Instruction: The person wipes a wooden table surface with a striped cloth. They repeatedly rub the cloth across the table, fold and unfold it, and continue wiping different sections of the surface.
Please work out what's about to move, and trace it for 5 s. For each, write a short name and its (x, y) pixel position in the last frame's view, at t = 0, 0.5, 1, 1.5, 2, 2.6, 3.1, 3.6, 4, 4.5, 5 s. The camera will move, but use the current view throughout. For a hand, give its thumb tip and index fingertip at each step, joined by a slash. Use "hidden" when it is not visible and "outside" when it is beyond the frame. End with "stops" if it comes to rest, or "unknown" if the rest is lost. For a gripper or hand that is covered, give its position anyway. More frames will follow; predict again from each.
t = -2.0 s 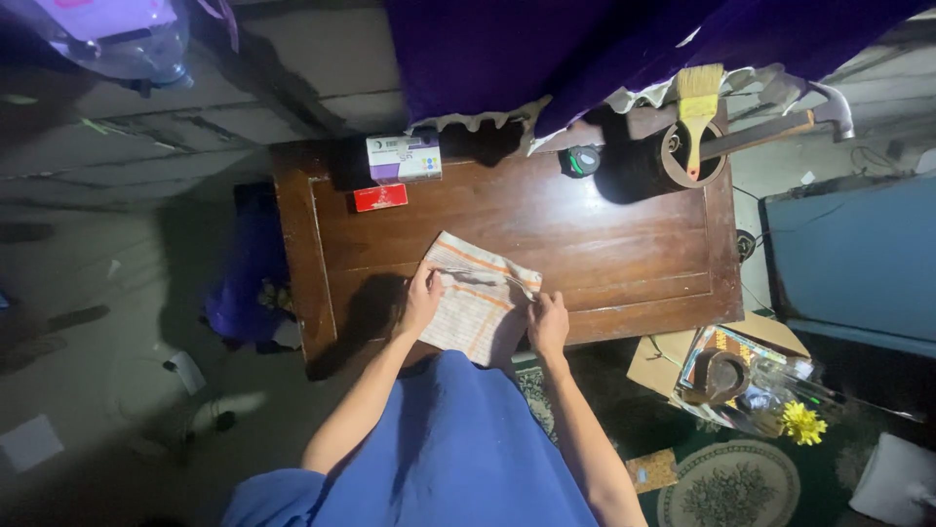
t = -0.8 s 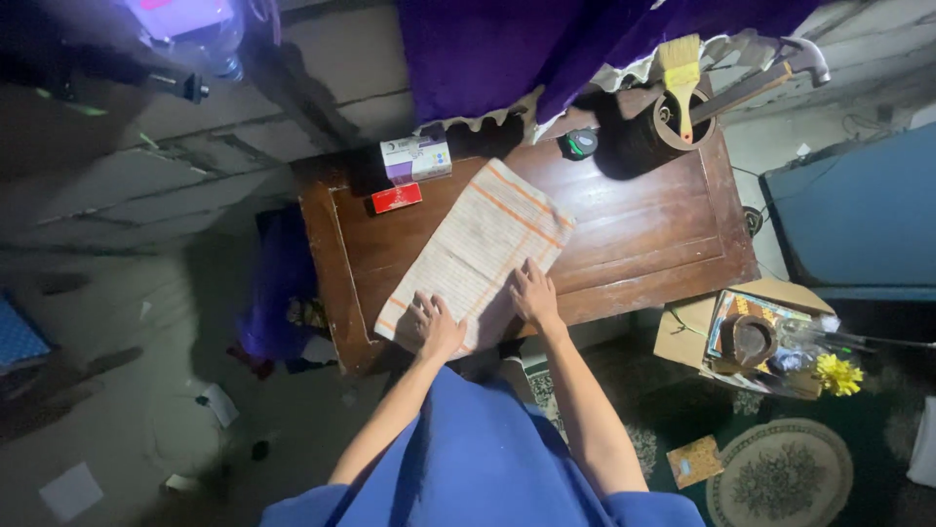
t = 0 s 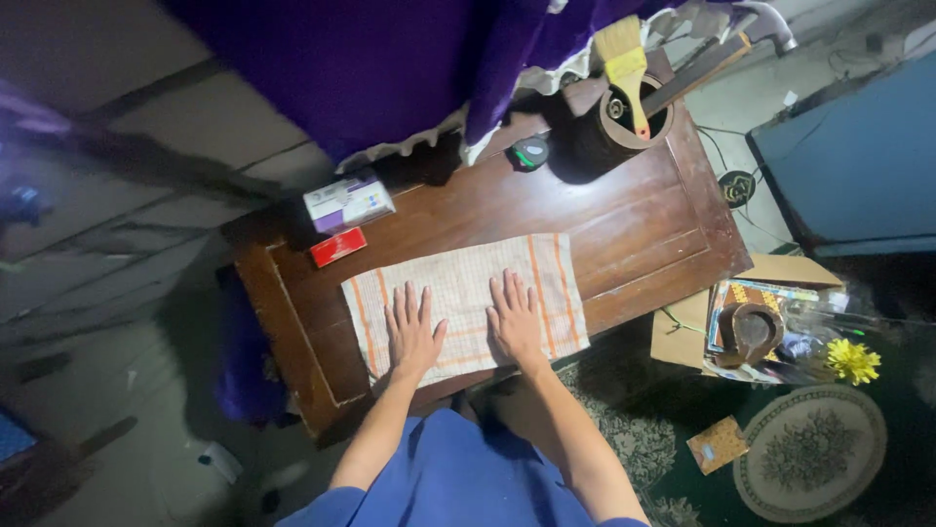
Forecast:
white cloth with orange stripes: (465, 307) (592, 242) (607, 244) (590, 264) (649, 214) (642, 243) (641, 238) (625, 233) (635, 249) (505, 270) (394, 335)
left hand: (446, 322)/(425, 288) (572, 247)/(567, 209) (584, 252)/(581, 215) (568, 275)/(560, 240) (631, 221)/(629, 184) (620, 253)/(617, 216) (615, 252)/(606, 213) (600, 247)/(585, 211) (612, 258)/(604, 225) (486, 292)/(461, 263) (385, 360)/(342, 347)
right hand: (488, 312)/(494, 280) (616, 248)/(633, 223) (625, 251)/(646, 226) (613, 268)/(628, 240) (671, 223)/(692, 197) (665, 251)/(685, 225) (655, 239)/(679, 214) (638, 237)/(658, 211) (653, 257)/(679, 235) (523, 268)/(531, 235) (431, 325)/(403, 304)

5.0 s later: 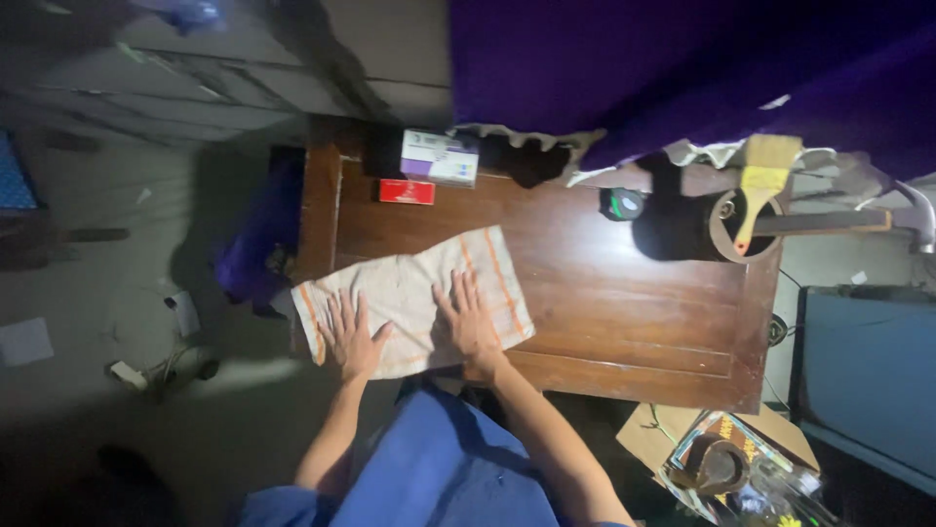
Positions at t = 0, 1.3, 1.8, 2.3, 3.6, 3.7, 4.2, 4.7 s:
white cloth with orange stripes: (414, 306) (365, 300) (470, 299) (407, 293) (506, 283) (534, 301) (534, 310) (585, 218)
left hand: (393, 325)/(360, 292) (334, 324)/(302, 293) (431, 309)/(431, 263) (373, 304)/(355, 264) (472, 296)/(469, 252) (497, 310)/(496, 265) (489, 323)/(493, 281) (548, 223)/(547, 181)
right hand: (452, 316)/(437, 282) (382, 327)/(390, 287) (493, 315)/(522, 291) (441, 306)/(453, 276) (534, 297)/(563, 268) (554, 311)/(588, 287) (555, 323)/(585, 302) (610, 219)/(643, 196)

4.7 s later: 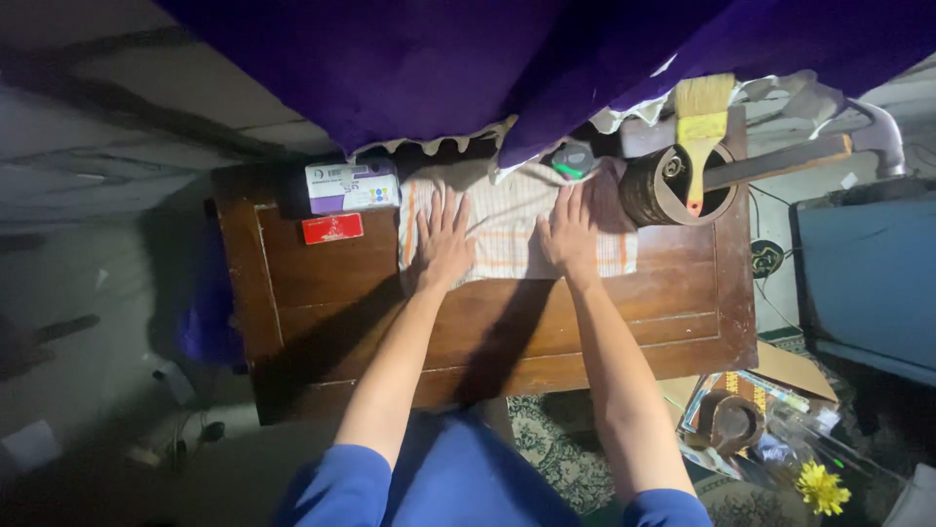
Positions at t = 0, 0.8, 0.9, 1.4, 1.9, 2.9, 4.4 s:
white cloth with orange stripes: (512, 224) (449, 343) (446, 316) (356, 355) (392, 352) (354, 377) (662, 290)
left hand: (475, 239)/(462, 196) (412, 370)/(395, 328) (411, 342)/(394, 301) (327, 393)/(300, 356) (358, 368)/(343, 334) (313, 399)/(298, 367) (626, 297)/(625, 256)
right hand: (538, 220)/(568, 187) (475, 349)/(494, 313) (473, 321)/(492, 287) (380, 362)/(391, 323) (419, 362)/(436, 329) (391, 395)/(404, 359) (687, 300)/(723, 280)

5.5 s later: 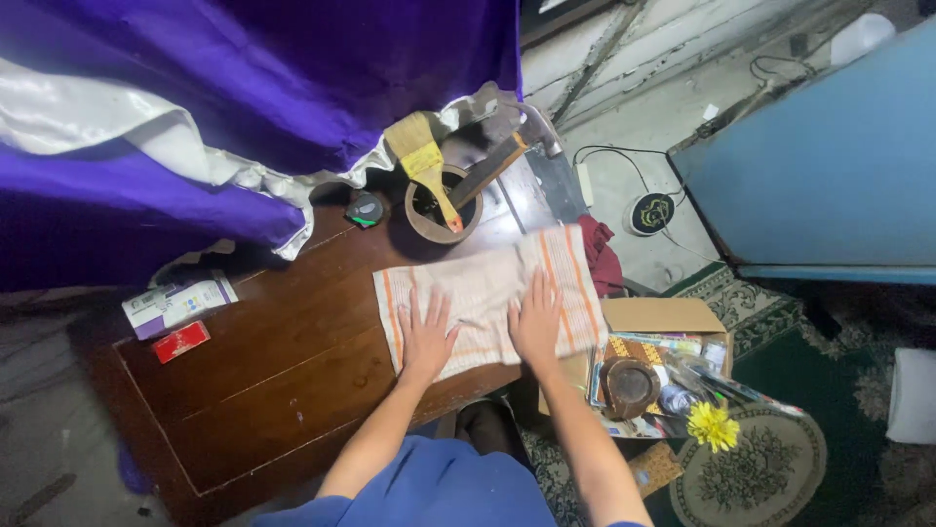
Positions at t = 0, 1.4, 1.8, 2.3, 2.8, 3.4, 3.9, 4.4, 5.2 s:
white cloth with orange stripes: (488, 305) (473, 291) (473, 291) (473, 291) (473, 291) (473, 291) (472, 300) (472, 253) (464, 345)
round brown tool pot: (443, 206) (443, 206) (453, 202) (449, 195) (457, 204) (448, 175) (447, 165) stops
yellow paintbrush: (424, 164) (424, 164) (429, 170) (435, 181) (426, 171) (416, 131) stops
left hand: (460, 327)/(445, 292) (408, 222)/(392, 204) (428, 179)/(416, 172) (428, 185)/(415, 172) (425, 181)/(406, 174) (404, 172)/(401, 165) (448, 328)/(433, 292) (454, 281)/(431, 240) (411, 375)/(375, 333)
right hand: (510, 303)/(531, 277) (501, 266)/(522, 241) (491, 226)/(494, 207) (511, 261)/(518, 242) (499, 270)/(512, 244) (467, 221)/(474, 196) (512, 301)/(545, 276) (515, 255)/(545, 222) (569, 359)/(605, 348)

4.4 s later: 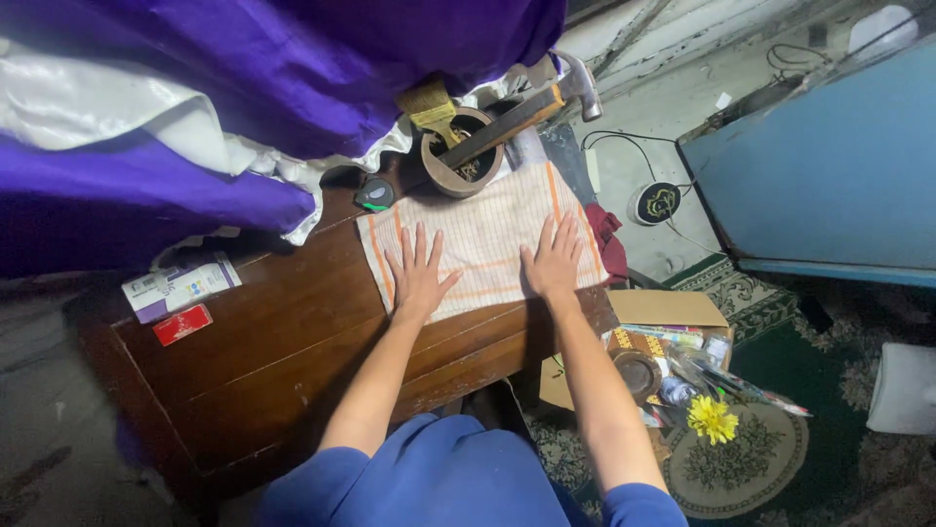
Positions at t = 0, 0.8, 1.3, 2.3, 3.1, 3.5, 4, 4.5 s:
white cloth with orange stripes: (480, 243) (470, 335) (421, 372) (423, 363) (535, 261) (488, 343) (337, 327) (293, 449)
left hand: (460, 271)/(438, 228) (414, 364)/(379, 321) (355, 399)/(343, 381) (398, 363)/(390, 334) (514, 272)/(504, 235) (472, 360)/(462, 324) (335, 348)/(300, 324) (305, 474)/(263, 461)
right hand: (522, 246)/(554, 213) (573, 351)/(609, 340) (470, 390)/(476, 382) (449, 382)/(457, 356) (547, 273)/(571, 241) (504, 355)/(527, 327) (374, 318)/(365, 281) (340, 444)/(320, 411)

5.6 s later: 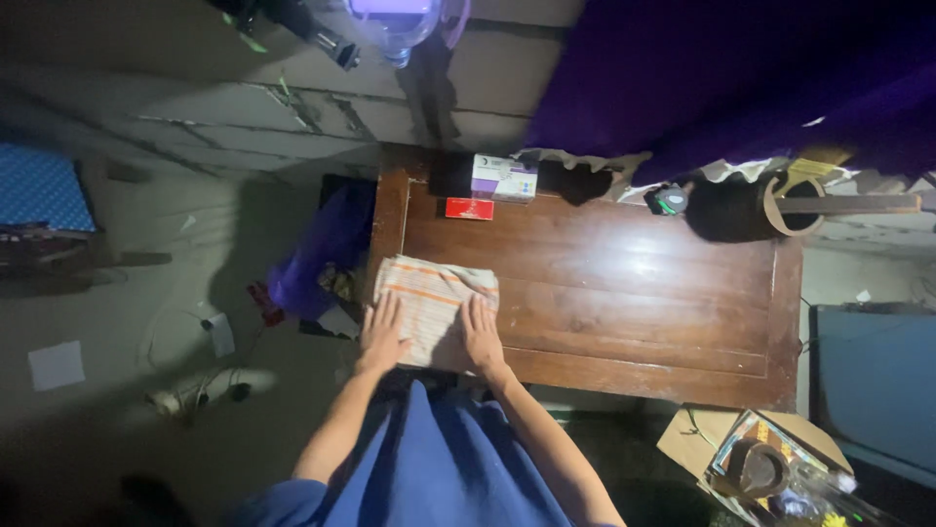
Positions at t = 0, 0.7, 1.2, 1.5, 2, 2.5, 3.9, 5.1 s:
white cloth with orange stripes: (434, 312) (504, 334) (466, 296) (558, 340) (452, 314) (555, 321) (508, 350) (697, 367)
left hand: (411, 342)/(398, 299) (475, 364)/(478, 322) (445, 324)/(432, 282) (520, 368)/(522, 323) (427, 344)/(413, 300) (517, 348)/(516, 302) (472, 373)/(478, 335) (670, 388)/(682, 349)
right hand: (465, 326)/(464, 295) (513, 361)/(530, 331) (492, 314)/(494, 286) (563, 360)/(592, 339) (480, 330)/(491, 301) (565, 341)/(599, 319) (517, 378)/(537, 357) (700, 391)/(731, 376)

